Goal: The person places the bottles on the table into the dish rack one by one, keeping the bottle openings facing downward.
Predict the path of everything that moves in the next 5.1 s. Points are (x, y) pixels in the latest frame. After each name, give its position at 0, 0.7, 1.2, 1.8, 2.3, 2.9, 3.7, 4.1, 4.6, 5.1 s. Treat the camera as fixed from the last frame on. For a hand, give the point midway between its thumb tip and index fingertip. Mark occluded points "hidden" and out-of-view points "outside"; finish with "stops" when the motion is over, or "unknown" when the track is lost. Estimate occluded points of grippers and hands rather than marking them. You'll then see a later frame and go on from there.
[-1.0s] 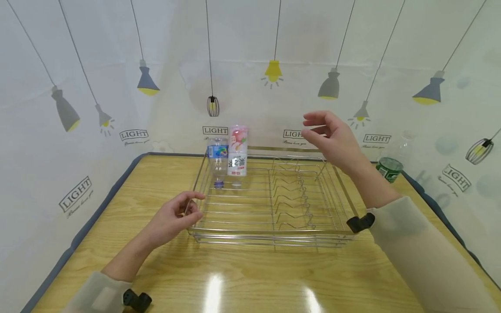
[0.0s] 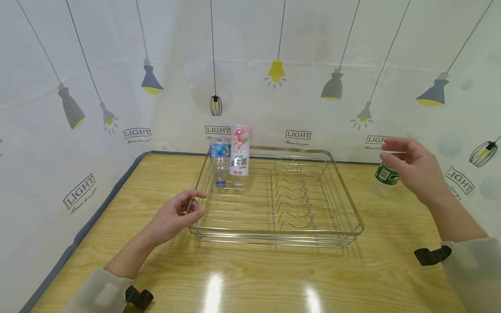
clear plastic bottle with green label: (391, 170) (391, 170) (391, 170) (391, 167) (391, 167) (389, 159) (348, 154) (319, 167) (297, 180) (291, 188)
left hand: (208, 203) (208, 203) (208, 203) (208, 203) (209, 202) (209, 202) (201, 190) (218, 180) (255, 172) (270, 185)
right hand: (376, 149) (401, 158) (404, 158) (394, 157) (391, 159) (388, 149) (346, 148) (316, 163) (294, 180) (286, 188)

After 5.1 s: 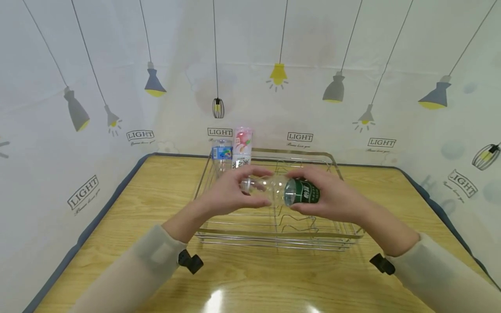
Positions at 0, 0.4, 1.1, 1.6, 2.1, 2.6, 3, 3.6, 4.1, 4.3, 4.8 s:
clear plastic bottle with green label: (291, 190) (287, 191) (279, 185) (279, 180) (277, 177) (269, 168) (272, 169) (272, 171) (276, 167) (280, 159) (280, 142)
left hand: (271, 187) (264, 188) (248, 190) (261, 187) (264, 186) (258, 177) (263, 177) (265, 179) (252, 180) (235, 181) (209, 193)
right hand: (287, 190) (292, 185) (305, 176) (304, 162) (299, 151) (290, 155) (282, 158) (276, 159) (281, 154) (283, 147) (285, 129)

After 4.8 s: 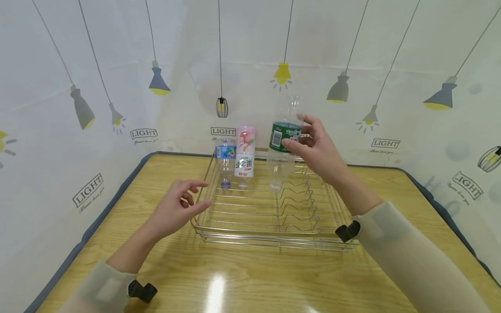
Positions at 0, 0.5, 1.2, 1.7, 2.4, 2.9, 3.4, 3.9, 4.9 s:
clear plastic bottle with green label: (284, 142) (276, 128) (259, 125) (262, 130) (266, 142) (266, 148) stops
left hand: (213, 192) (216, 200) stops
right hand: (289, 129) (281, 117) (265, 115) (267, 122) (271, 131) (271, 136) (271, 138) (271, 141) (275, 133)

